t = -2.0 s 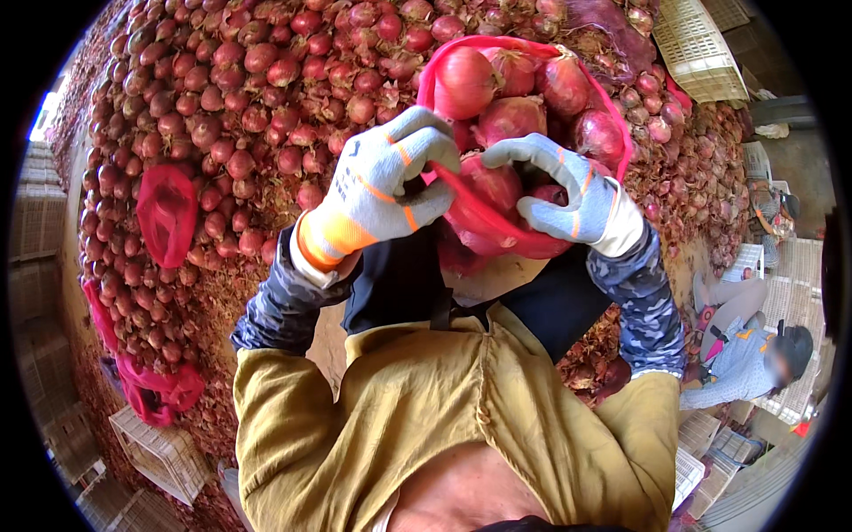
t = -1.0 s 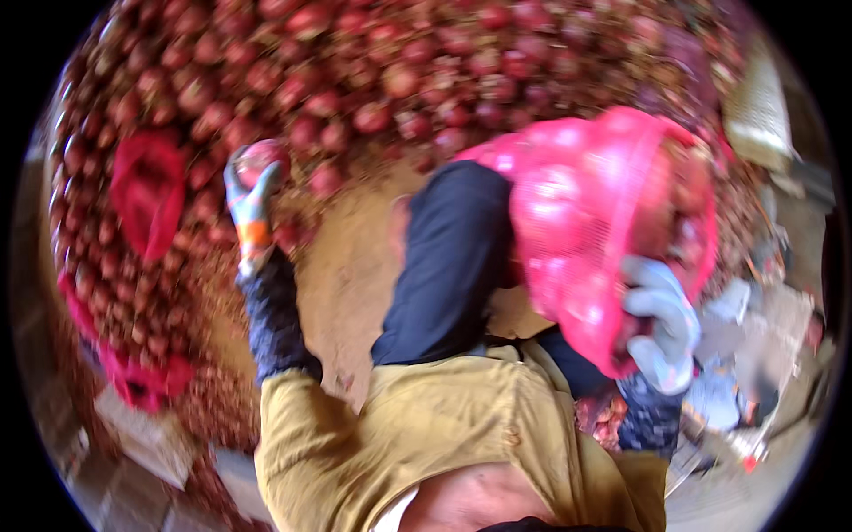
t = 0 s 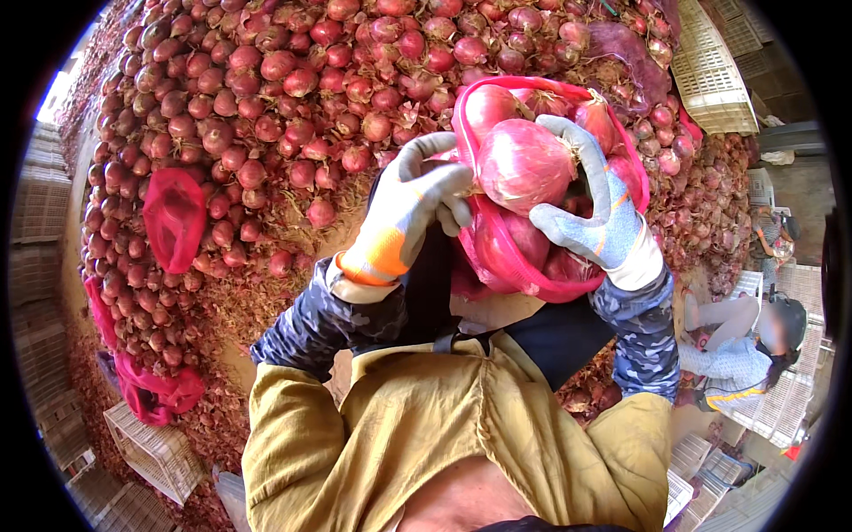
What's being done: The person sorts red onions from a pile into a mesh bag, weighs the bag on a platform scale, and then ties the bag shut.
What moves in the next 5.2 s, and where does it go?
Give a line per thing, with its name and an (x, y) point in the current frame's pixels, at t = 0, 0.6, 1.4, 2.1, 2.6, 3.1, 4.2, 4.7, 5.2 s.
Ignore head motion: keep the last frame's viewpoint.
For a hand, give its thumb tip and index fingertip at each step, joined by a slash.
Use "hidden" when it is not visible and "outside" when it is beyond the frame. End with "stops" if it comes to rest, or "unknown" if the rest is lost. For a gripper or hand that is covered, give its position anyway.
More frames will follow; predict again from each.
red mesh bag of onions: (549, 193) (549, 193) (551, 200) (566, 225) (521, 193) (535, 202) (571, 234) (556, 244) (549, 200)
red onion: (524, 166) (506, 171) hidden hidden hidden hidden hidden hidden hidden
pair of red onions: hidden hidden hidden (336, 207) (414, 55) (565, 203) hidden hidden hidden
pair of red onions: hidden hidden hidden hidden hidden hidden hidden (305, 182) (553, 87)
left hand: (464, 167)/(460, 148) (467, 133)/(487, 107) (278, 254)/(266, 253) (350, 215)/(332, 191) (391, 67)/(403, 28) (569, 249)/(605, 209) (296, 194)/(277, 181) (318, 179)/(302, 166) (525, 94)/(574, 32)
right hand: (534, 216)/(544, 126) (493, 217)/(516, 121) (654, 230)/(661, 200) (654, 269)/(665, 242) (635, 219)/(645, 199) (645, 263)/(654, 221) (650, 263)/(664, 246) (657, 256)/(660, 244) (659, 225)/(653, 211)

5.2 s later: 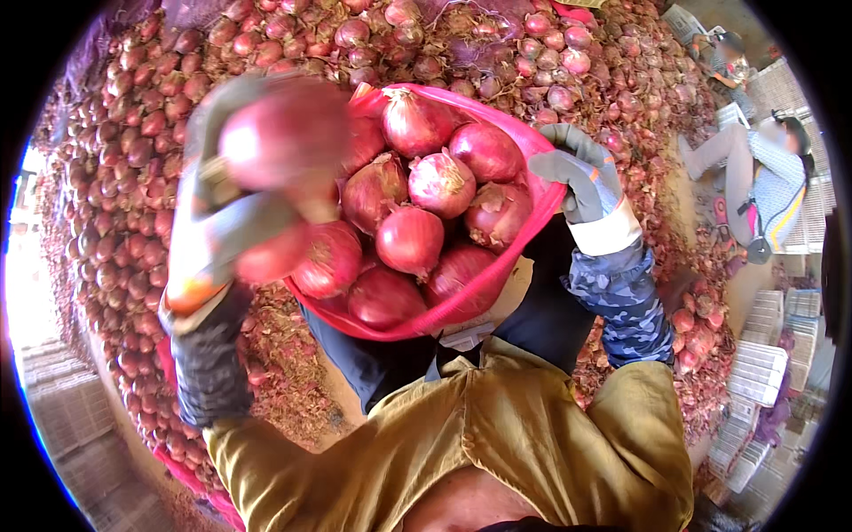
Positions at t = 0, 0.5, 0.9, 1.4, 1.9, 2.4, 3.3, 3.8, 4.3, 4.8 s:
red mesh bag of onions: (419, 213) (446, 223) (422, 192) (479, 187) (526, 177) (491, 187) (465, 242) (429, 214) (469, 197) (479, 207)
pair of red onions: (280, 166) (438, 203) hidden hidden hidden hidden hidden hidden hidden hidden
red onion: hidden hidden hidden hidden hidden (250, 307) (527, 257) (527, 257) hidden hidden
red onion: hidden hidden hidden hidden (257, 357) (207, 298) (448, 109) (378, 183) hidden hidden
left hand: (258, 203)/(260, 95) (445, 139)/(450, 88) (471, 205)/(462, 161) (240, 343)/(226, 348) (274, 356)/(246, 360) (217, 306)/(222, 286) (470, 179)/(435, 42) (462, 266)/(499, 192) (242, 282)/(235, 268) (235, 295)/(226, 304)
right hand: (542, 159)/(535, 143) (562, 184)/(542, 167) (580, 190)/(568, 172) (599, 160)/(598, 148) (672, 172)/(680, 159) (644, 167)/(639, 156) (573, 236)/(582, 173) (585, 222)/(591, 160) (533, 98)/(532, 90) (561, 98)/(565, 85)

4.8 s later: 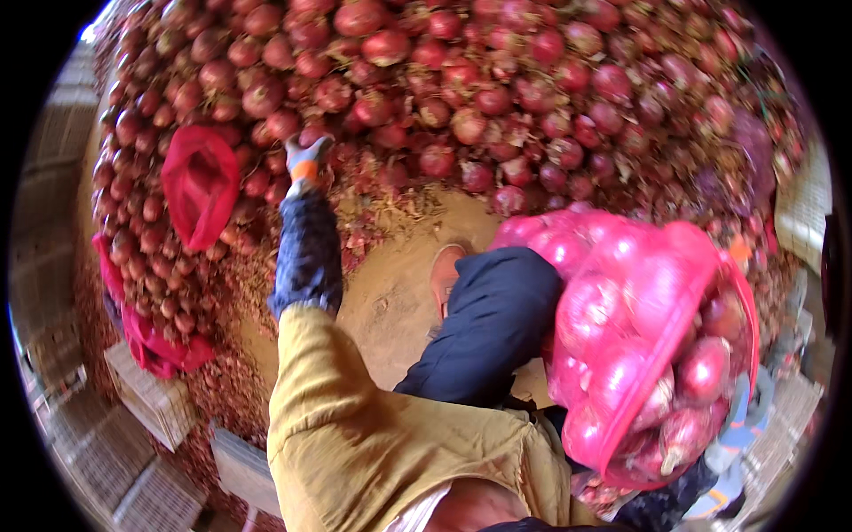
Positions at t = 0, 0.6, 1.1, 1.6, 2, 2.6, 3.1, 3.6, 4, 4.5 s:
red mesh bag of onions: (639, 339) (646, 328) (640, 328) (637, 348) (639, 325) (648, 331) (647, 346) (649, 325) (653, 316) (653, 316)
red onion: (314, 137) (746, 367) hidden hidden hidden hidden hidden hidden hidden hidden
red onion: hidden hidden hidden (375, 104) (646, 99) (761, 325) hidden hidden hidden hidden
red onion: hidden hidden hidden hidden hidden hidden (436, 157) (542, 105) (763, 373) (731, 325)
left hand: (328, 136)/(304, 132) (725, 371)/(765, 361) outside (390, 115)/(361, 90) (658, 130)/(639, 32) (749, 303)/(791, 309) (448, 146)/(437, 133) (555, 104)/(552, 53) (718, 238)/(710, 208) (715, 265)/(739, 253)
right hand: (745, 378)/(751, 369) (777, 359)/(784, 341) (747, 381)/(762, 366) (736, 400)/(754, 382) (756, 330)/(770, 308) (768, 316)/(775, 301) (767, 361)/(776, 345) (774, 337)/(804, 307) (734, 377)/(798, 333) (735, 354)/(777, 294)

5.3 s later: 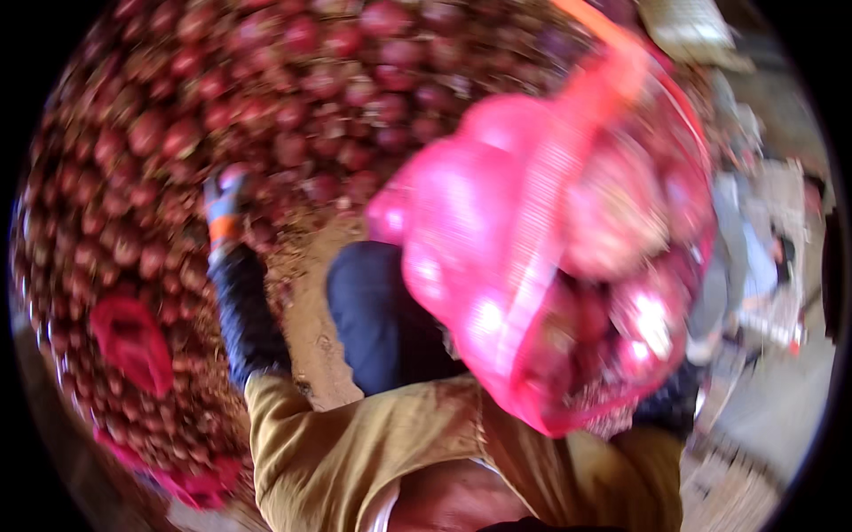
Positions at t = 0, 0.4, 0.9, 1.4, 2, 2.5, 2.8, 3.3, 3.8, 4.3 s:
red mesh bag of onions: (546, 246) (537, 203) (570, 230) (568, 237) (564, 248) (551, 236) (588, 250) (608, 283) (561, 237) (559, 259)
red onion: (234, 180) (489, 239) (615, 416) hidden hidden hidden hidden hidden hidden hidden
pair of red onions: hidden hidden hidden hidden (314, 185) (241, 200) (617, 192) (658, 299) hidden hidden
left hand: (244, 173)/(226, 161) (453, 449)/(429, 20) (590, 428)/(621, 400) (245, 215)/(232, 210) (330, 204)/(327, 164) (223, 196)/(227, 172) (770, 231)/(623, 5) (670, 288)/(714, 230) (201, 115)/(193, 112) (356, 215)/(361, 193)
right hand: (735, 304)/(758, 240) (596, 377)/(590, 369) (610, 401)/(614, 429) (646, 410)/(645, 409) (630, 415)/(633, 408) (632, 412)/(635, 417) (632, 404)/(638, 415) (619, 420)/(630, 434) (641, 408)/(645, 400) (644, 399)/(644, 398)

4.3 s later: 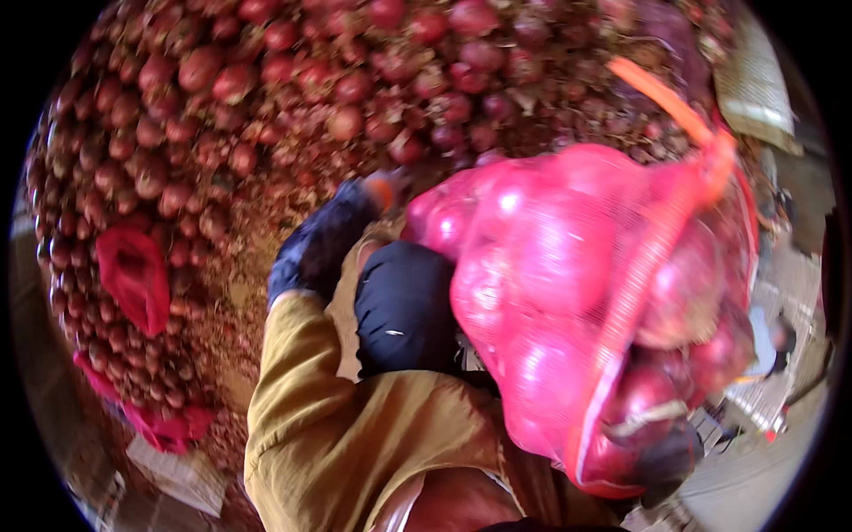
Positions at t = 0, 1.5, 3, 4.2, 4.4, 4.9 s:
red mesh bag of onions: (592, 306) (646, 417) (609, 379) (604, 272) (608, 261) (611, 285)
left hand: (400, 204)/(410, 184) outside (177, 139)/(286, 62) (278, 195)/(274, 191) (201, 154)/(193, 151) (228, 49)/(188, 59)
right hand: (633, 461)/(634, 460) (629, 425)/(632, 415) (700, 422)/(802, 321) (763, 267)/(769, 232) (761, 270)/(766, 244) (760, 305)/(764, 281)

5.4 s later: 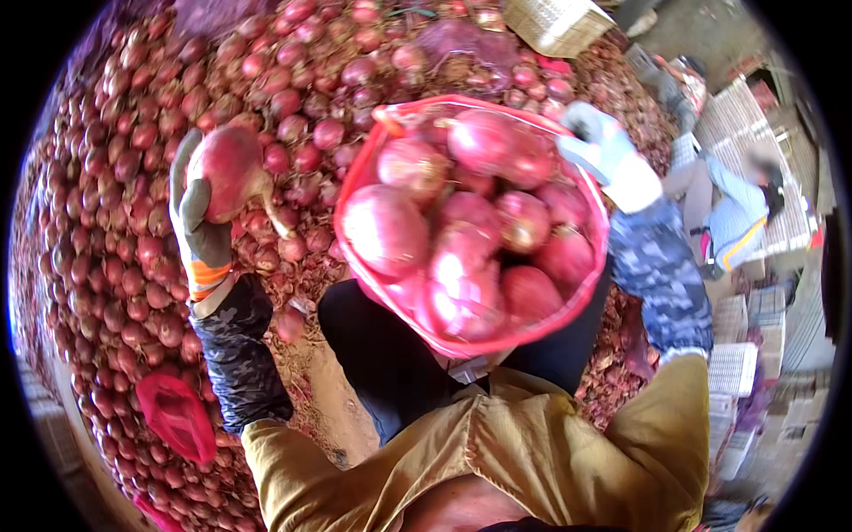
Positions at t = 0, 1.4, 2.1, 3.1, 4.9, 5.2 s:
red mesh bag of onions: (469, 226) (539, 236) (520, 249) (481, 235) (524, 120) (455, 257)
left hand: (192, 180)/(202, 132) (217, 302)/(213, 296) (216, 243)/(220, 224) (305, 165)/(331, 112) outside (269, 166)/(271, 172)
right hand: (557, 141)/(561, 130) (651, 143)/(651, 136) (631, 169)/(628, 158) (556, 145)/(554, 136) (479, 84)/(490, 74) (626, 267)/(614, 240)

